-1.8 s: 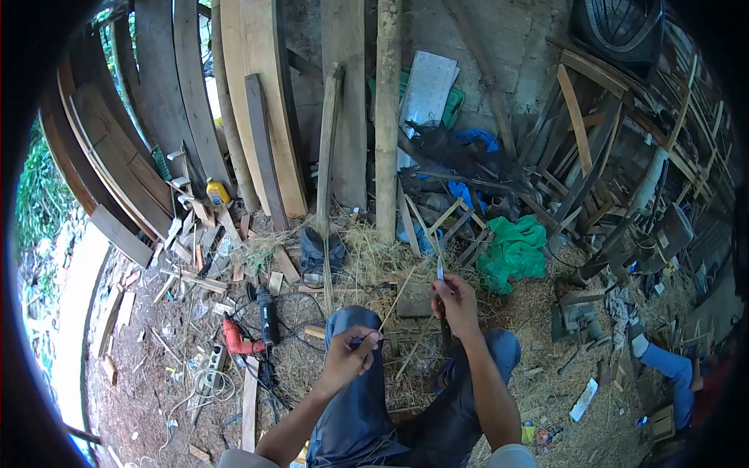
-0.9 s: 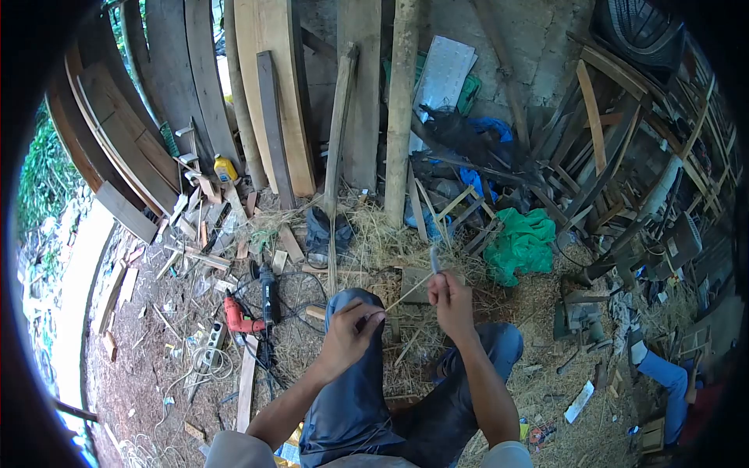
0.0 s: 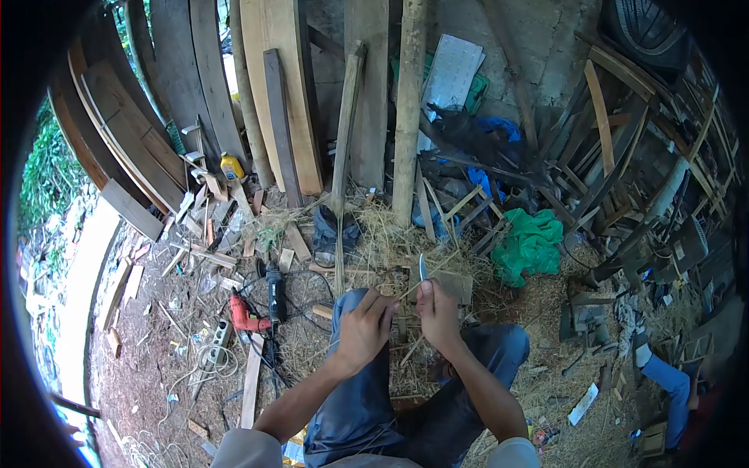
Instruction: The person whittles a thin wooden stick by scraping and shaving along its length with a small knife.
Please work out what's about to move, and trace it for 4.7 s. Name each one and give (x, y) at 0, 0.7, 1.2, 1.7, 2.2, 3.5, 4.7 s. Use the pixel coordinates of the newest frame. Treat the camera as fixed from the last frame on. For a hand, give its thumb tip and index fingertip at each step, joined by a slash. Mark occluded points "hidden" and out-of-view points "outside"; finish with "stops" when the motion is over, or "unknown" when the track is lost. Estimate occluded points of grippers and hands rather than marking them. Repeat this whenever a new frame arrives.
small knife with dark handle: (426, 294) (423, 298) (424, 296) (413, 306) (430, 294) (414, 306) (414, 308)

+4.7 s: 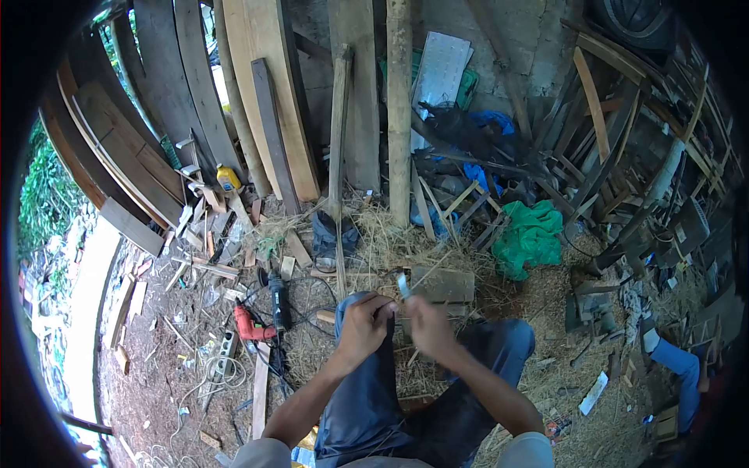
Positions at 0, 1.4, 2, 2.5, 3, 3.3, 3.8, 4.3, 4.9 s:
small knife with dark handle: (414, 309) (416, 304) (443, 297) (436, 308) (441, 295) (446, 283) (468, 275) (437, 307) (443, 300)
thin wooden stick: (418, 282) (418, 280) (418, 284) (418, 256) (427, 259) (438, 262) (438, 276) stops
left hand: (390, 308)/(392, 306) (389, 307)/(391, 304) (385, 281)/(393, 272) (420, 281)/(416, 273) (418, 282)/(419, 279) (417, 297)/(417, 293) (411, 308)/(410, 303) (413, 307)/(412, 303) (416, 312)/(415, 310)
right hand: (417, 302)/(416, 306) (411, 299)/(413, 304) (425, 293)/(428, 287) (427, 287)/(419, 292) (434, 295)/(430, 277) (445, 289)/(440, 274) (458, 276)/(457, 267) (428, 301)/(419, 301) (435, 292)/(431, 298)

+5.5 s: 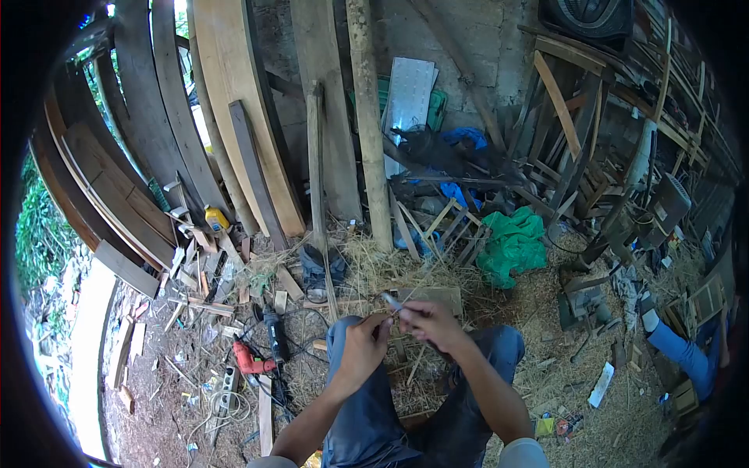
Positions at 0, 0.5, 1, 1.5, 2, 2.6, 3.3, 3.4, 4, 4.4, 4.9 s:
small knife with dark handle: (413, 321) (429, 307) (477, 278) (418, 312) (415, 317) (443, 301) (453, 301) (435, 314) (421, 314) stops
thin wooden stick: (413, 290) (417, 295) (399, 305) (409, 295) (412, 298) (412, 293) (406, 293) (407, 293) (407, 296) stops
left hand: (389, 323)/(390, 320) (393, 331)/(392, 327) (367, 340)/(368, 339) (384, 328)/(388, 328) (384, 330)/(385, 326) (389, 327)/(395, 329) (384, 328)/(391, 334) (386, 326)/(393, 333) (385, 331)/(389, 331) (386, 332)/(392, 340) (392, 332)/(397, 340)
right hand: (405, 311)/(398, 310) (421, 298)/(416, 301) (474, 261)/(466, 257) (407, 303)/(397, 306) (406, 311)/(399, 313) (437, 284)/(424, 286) (436, 284)/(429, 287) (433, 287)/(420, 292) (412, 303)/(405, 306) stops

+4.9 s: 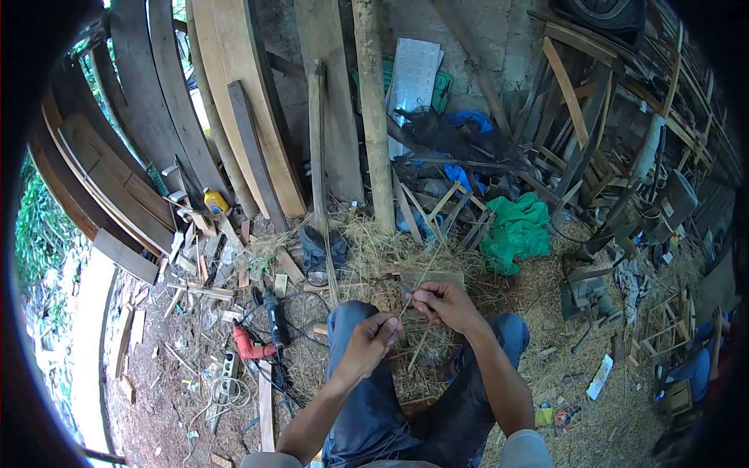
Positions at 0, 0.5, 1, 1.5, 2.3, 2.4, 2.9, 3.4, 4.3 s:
small knife with dark handle: (428, 300) (477, 263) (436, 290) (466, 276) (454, 282) (467, 272) (435, 296) (492, 261) (431, 296)
thin wooden stick: (418, 284) (420, 305) (414, 290) (417, 299) (416, 296) (417, 299) (411, 293) (395, 300) (407, 293)
left hand: (397, 320)/(402, 328) (380, 345)/(384, 353) (390, 329)/(392, 328) (379, 338)/(380, 335) (380, 335)/(379, 332) (379, 340)/(378, 337) (377, 327)/(380, 325) (361, 339)/(364, 338) (374, 331)/(378, 324)
right hand: (417, 293)/(411, 298) (471, 247)/(462, 252) (427, 279)/(418, 282) (456, 258)/(447, 264) (441, 268)/(433, 271) (462, 253)/(455, 258) (423, 279)/(411, 282) (495, 236)/(484, 240) (418, 280)/(407, 286)

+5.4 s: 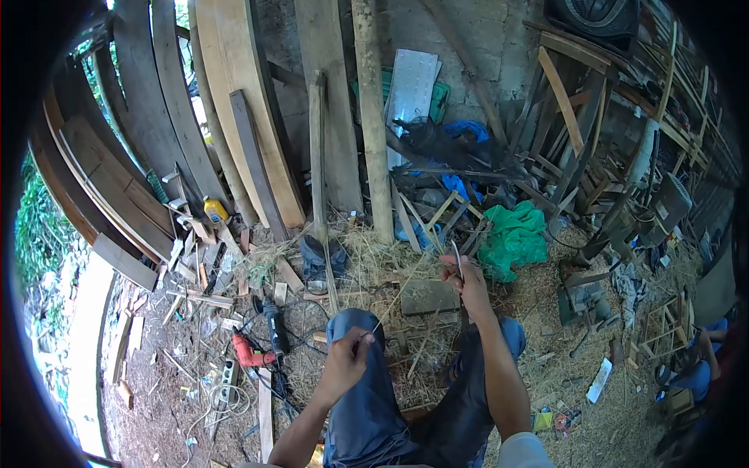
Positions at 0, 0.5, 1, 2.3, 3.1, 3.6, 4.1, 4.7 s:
small knife with dark handle: (461, 278) (427, 300) (419, 305) (415, 306) (407, 321) (427, 303) (410, 316) (409, 317)
left hand: (367, 339)/(367, 339) (380, 334)/(379, 336) (381, 331)/(384, 340) (381, 328)/(386, 335) (385, 326)/(390, 336) (378, 342)/(382, 348) (383, 332)/(388, 339) (384, 337)/(387, 342)
right hand: (466, 255)/(443, 262) (423, 283)/(419, 286) (409, 294)/(407, 298) (401, 308)/(398, 307) (393, 314)/(394, 322) (417, 292)/(412, 295) (395, 307)/(398, 319) (394, 312)/(396, 321)

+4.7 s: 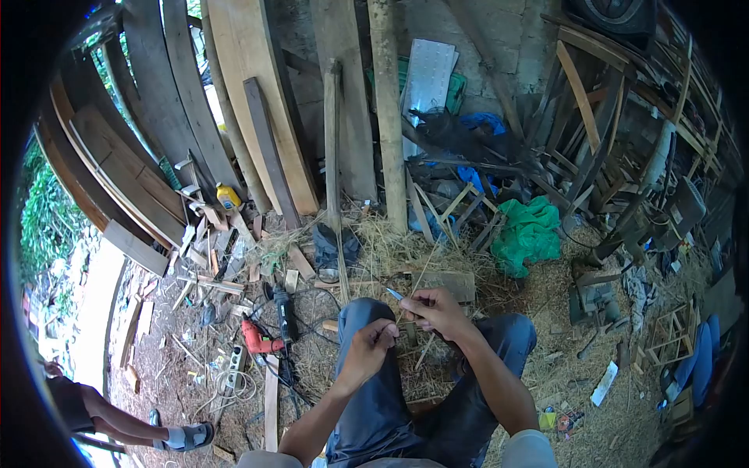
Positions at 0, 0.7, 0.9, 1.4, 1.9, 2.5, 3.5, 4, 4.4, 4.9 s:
small knife with dark handle: (420, 309) (453, 293) (465, 294) (487, 281) (461, 301) (477, 278) (455, 227) (471, 230) (468, 250) (452, 243)
thin wooden stick: (413, 290) (443, 283) (455, 281) (468, 289) (450, 287) (421, 278) (403, 211) (411, 213) (404, 219) (416, 265)
left hand: (393, 328)/(396, 333) (418, 320)/(422, 326) (430, 317)/(430, 324) (440, 322)/(440, 330) (426, 324)/(428, 331) (425, 265)/(431, 274) (366, 191)/(368, 192) (364, 195)/(364, 196) (385, 207)/(384, 202) (432, 232)/(437, 235)
right hand: (405, 303)/(407, 313) (441, 280)/(435, 286) (454, 283)/(446, 290) (477, 271)/(470, 275) (452, 287)/(443, 292) (477, 260)/(466, 267) (441, 233)/(445, 233) (459, 232)/(461, 228) (455, 258)/(458, 255) (450, 236)/(444, 222)

